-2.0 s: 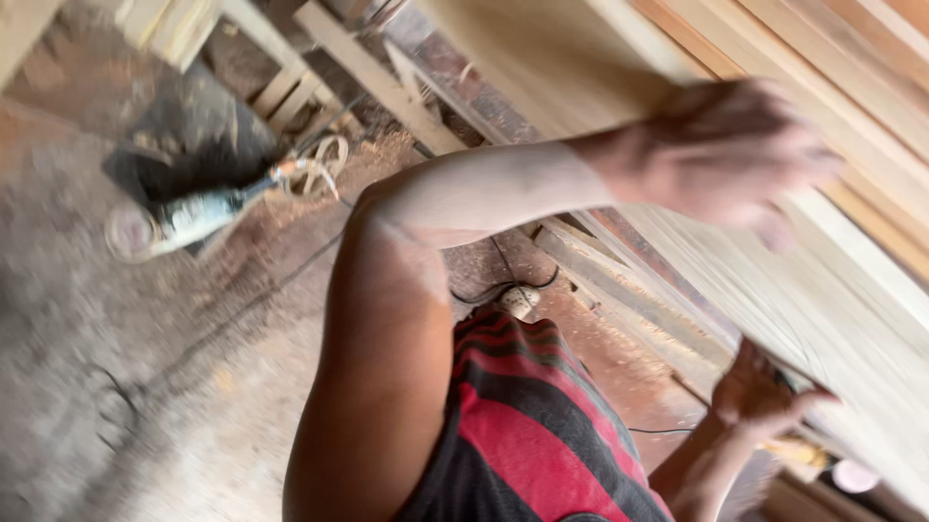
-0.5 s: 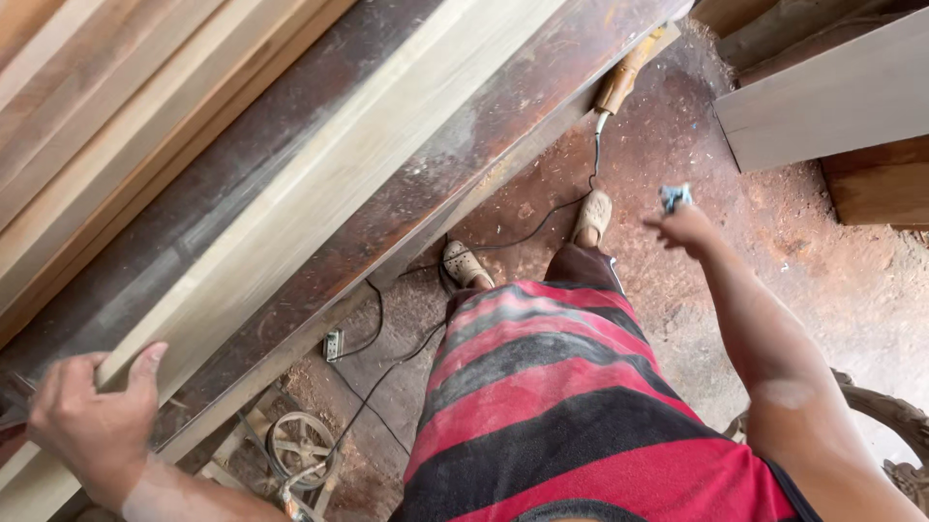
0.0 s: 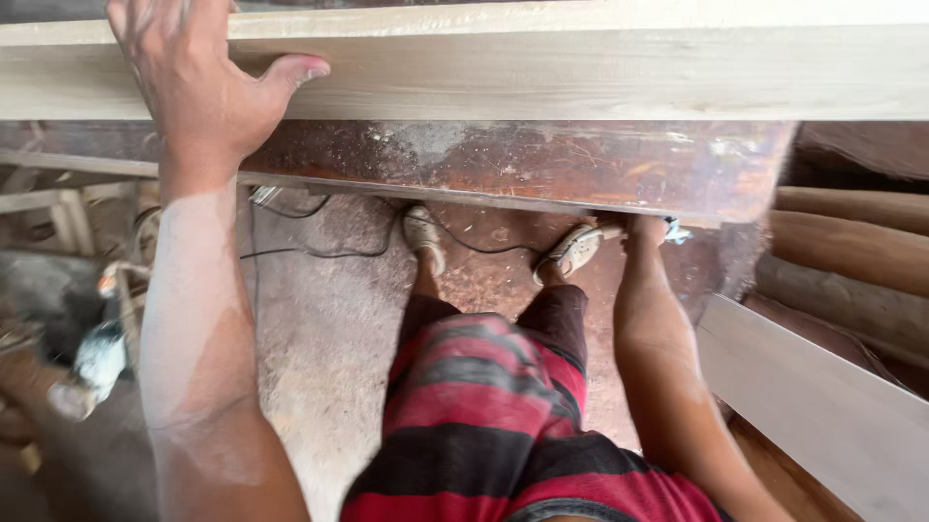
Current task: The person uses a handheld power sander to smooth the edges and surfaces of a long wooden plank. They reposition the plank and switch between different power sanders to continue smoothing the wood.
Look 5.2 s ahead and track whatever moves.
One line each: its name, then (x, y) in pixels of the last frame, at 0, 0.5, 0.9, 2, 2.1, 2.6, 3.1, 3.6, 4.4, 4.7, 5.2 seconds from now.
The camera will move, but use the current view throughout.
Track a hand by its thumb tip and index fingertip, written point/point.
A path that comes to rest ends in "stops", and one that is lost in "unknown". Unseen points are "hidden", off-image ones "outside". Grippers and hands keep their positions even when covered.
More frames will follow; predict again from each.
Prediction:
long pale wooden plank: (464, 65) (532, 97) (528, 110) (379, 136) (366, 139) (373, 150) (378, 250) (370, 233) (512, 100) (485, 89) (500, 99)
yellow handheld disc sander: (448, 288) (711, 245) (776, 345) (806, 369) (811, 402) (868, 412) (781, 282) (815, 244) (817, 275) (790, 270) (786, 273)
left hand: (316, 80)/(246, 7) (389, 100)/(351, 94) (446, 68)/(394, 8) unknown
right hand: (638, 191)/(644, 214) (697, 183)/(685, 190) (800, 303)/(776, 286) (795, 391)/(789, 356) (818, 412)/(800, 368) (808, 419)/(848, 377) (818, 264)/(822, 252) (747, 265)/(780, 209) (792, 334)/(775, 268) (775, 334)/(747, 267) (773, 336)/(746, 283)

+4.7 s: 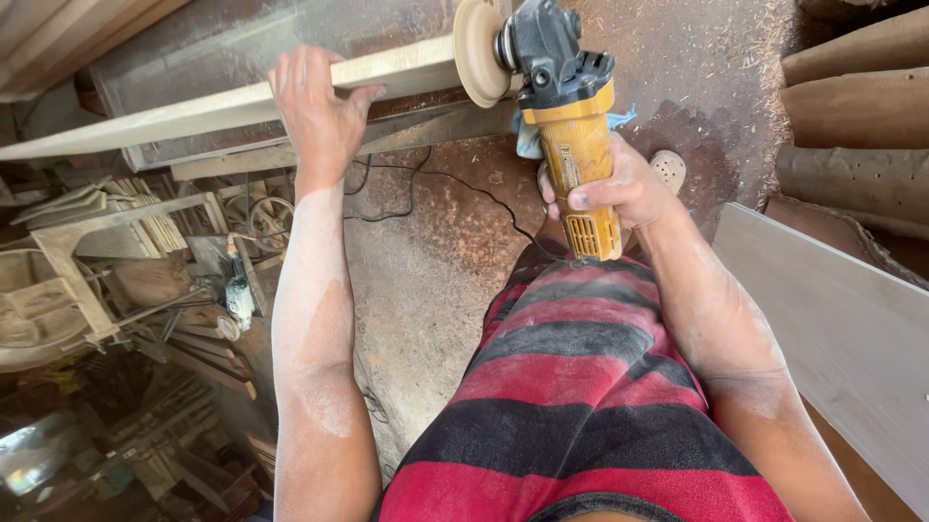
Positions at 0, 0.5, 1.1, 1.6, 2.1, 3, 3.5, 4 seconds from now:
long pale wooden plank: (261, 104) (282, 106) (334, 93) (355, 96) (370, 102) (346, 101) (303, 110) (345, 100)
yellow handheld disc sander: (570, 128) (570, 132) (611, 127) (632, 116) (633, 136) (591, 142) (575, 142) (596, 140)
left hand: (379, 86)/(338, 68) (398, 92)/(355, 78) (389, 89)/(344, 77) (372, 87)/(347, 83) (383, 87)/(349, 83) (402, 100)/(365, 84) stops
right hand: (579, 198)/(544, 144) (576, 202)/(551, 160) (605, 170)/(586, 140) (626, 156)/(607, 140) (629, 174)/(608, 151) (594, 200)/(565, 168) (581, 209)/(548, 170) (600, 197)/(575, 167)

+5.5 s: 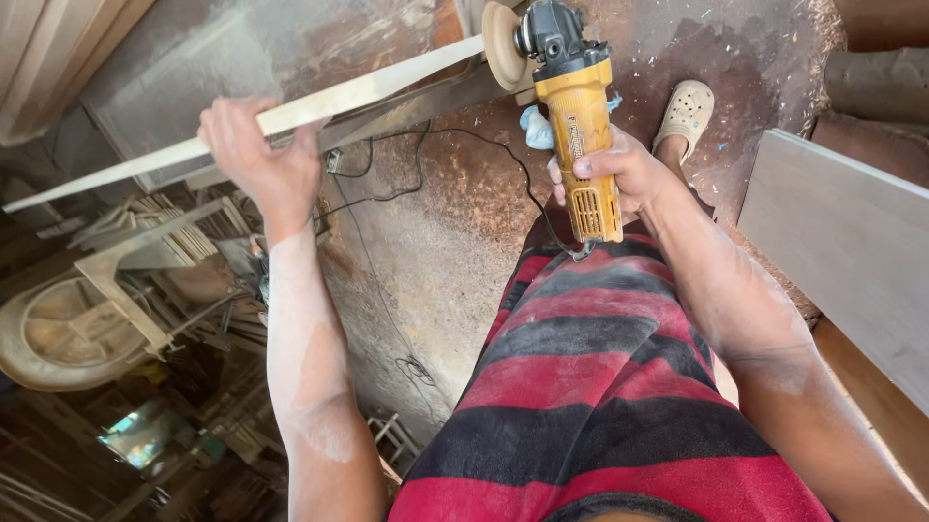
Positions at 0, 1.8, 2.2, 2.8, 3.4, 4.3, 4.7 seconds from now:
long pale wooden plank: (283, 117) (282, 135) (136, 246) (125, 254) (129, 244) (186, 181) (207, 168)
yellow handheld disc sander: (575, 109) (747, 99) (415, 204) (226, 217) (289, 166) (384, 49) outside
left hand: (303, 101)/(273, 111) (285, 137)/(264, 135) (201, 182)/(147, 159) (189, 193)/(153, 199) (196, 190)/(153, 205) (202, 190)/(172, 210) (194, 189)/(185, 204)
right hand: (581, 169)/(551, 132) (698, 173)/(713, 92) (419, 271)/(427, 230) (255, 281)/(268, 248) (297, 229)/(316, 199) (380, 139)/(409, 105) (456, 68)/(490, 37)

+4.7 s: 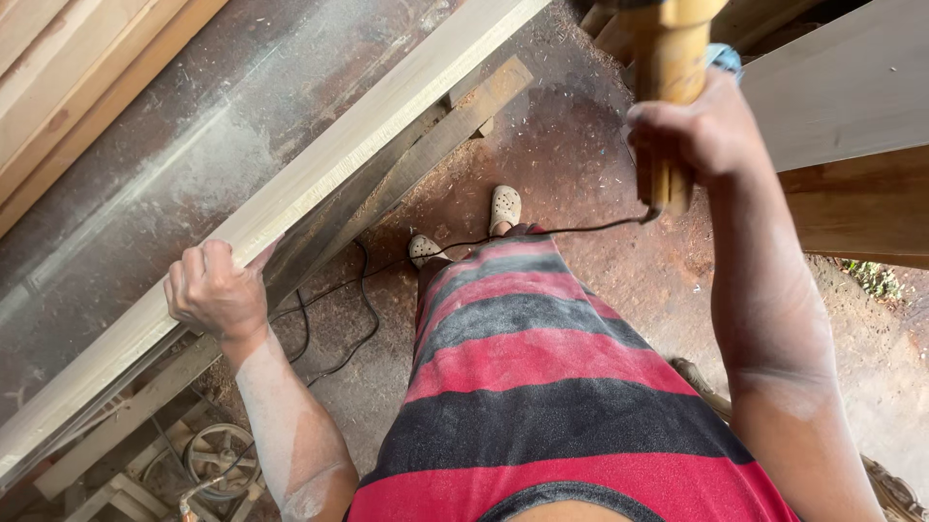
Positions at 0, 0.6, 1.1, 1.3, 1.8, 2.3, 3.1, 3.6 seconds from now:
long pale wooden plank: (269, 218) (285, 209) (285, 204) (253, 213) (120, 293) (136, 267) (139, 267) (146, 267)
yellow handheld disc sander: (671, 58) (681, 90) (665, 113) (729, 96) (475, 178) (339, 211) (378, 182) (419, 154)
left hand: (253, 238)/(230, 256) (269, 247)/(223, 269) (262, 240)/(224, 262) (255, 227)/(218, 244) (226, 211)/(178, 211) (232, 198)/(201, 198) (238, 189)/(202, 202) (242, 198)/(205, 206)
right hand: (636, 112)/(646, 97) (647, 152)/(655, 140) (638, 179)/(649, 162) (688, 147)/(689, 128) (474, 253)/(470, 205) (352, 276)/(362, 244) (394, 249)/(414, 221) (420, 225)/(432, 192)

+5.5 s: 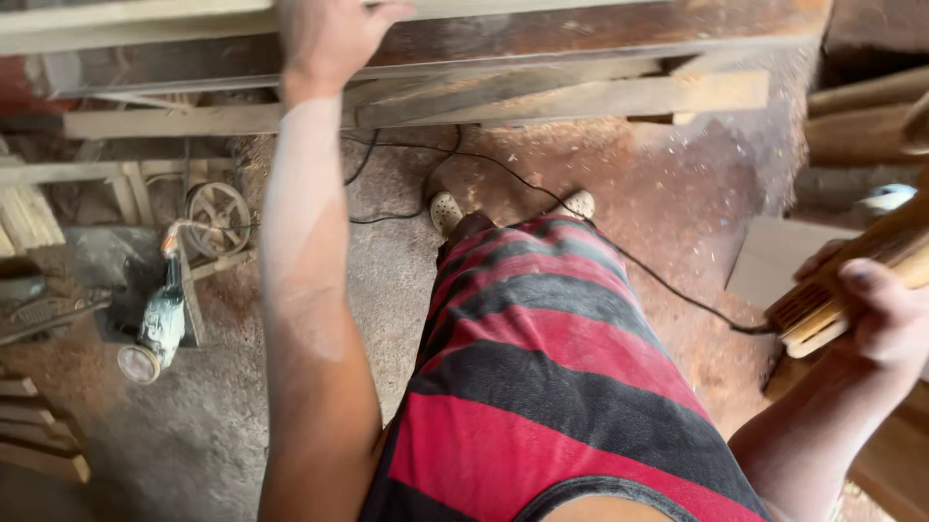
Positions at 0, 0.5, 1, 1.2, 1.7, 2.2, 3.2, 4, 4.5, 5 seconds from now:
yellow handheld disc sander: (878, 261) (646, 156) (380, 60) (376, 52) (639, 45) (464, 52) (918, 116) (789, 230) (598, 173) (355, 80)
right hand: (825, 243)/(833, 213) (595, 220)/(610, 170) (364, 138)/(387, 107) (367, 135)/(393, 112) (583, 103)/(607, 84) (434, 126)/(456, 102) (834, 155)/(841, 155) (739, 279)/(749, 244) (546, 233)/(571, 184) (336, 160)/(365, 137)

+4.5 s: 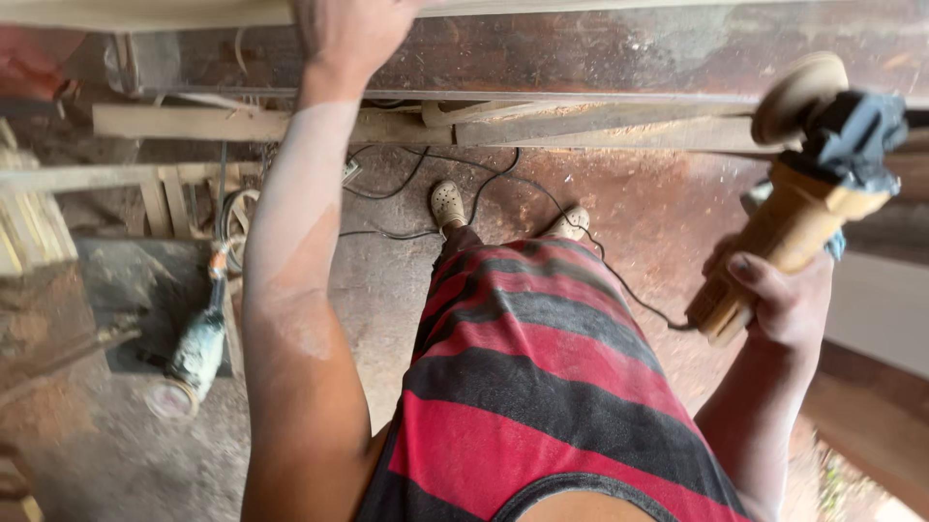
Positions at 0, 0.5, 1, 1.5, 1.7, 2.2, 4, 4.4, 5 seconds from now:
yellow handheld disc sander: (801, 206) (547, 99) (684, 80) (636, 59) (622, 45) outside (782, 75) (512, 45) (710, 24)
right hand: (737, 264)/(748, 212) (515, 183)/(538, 157) (630, 146)/(650, 133) (595, 142)/(630, 104) (595, 138)/(627, 101) (904, 73)/(914, 64) (719, 151)/(730, 116) (490, 124)/(517, 71) (667, 83)/(680, 70)

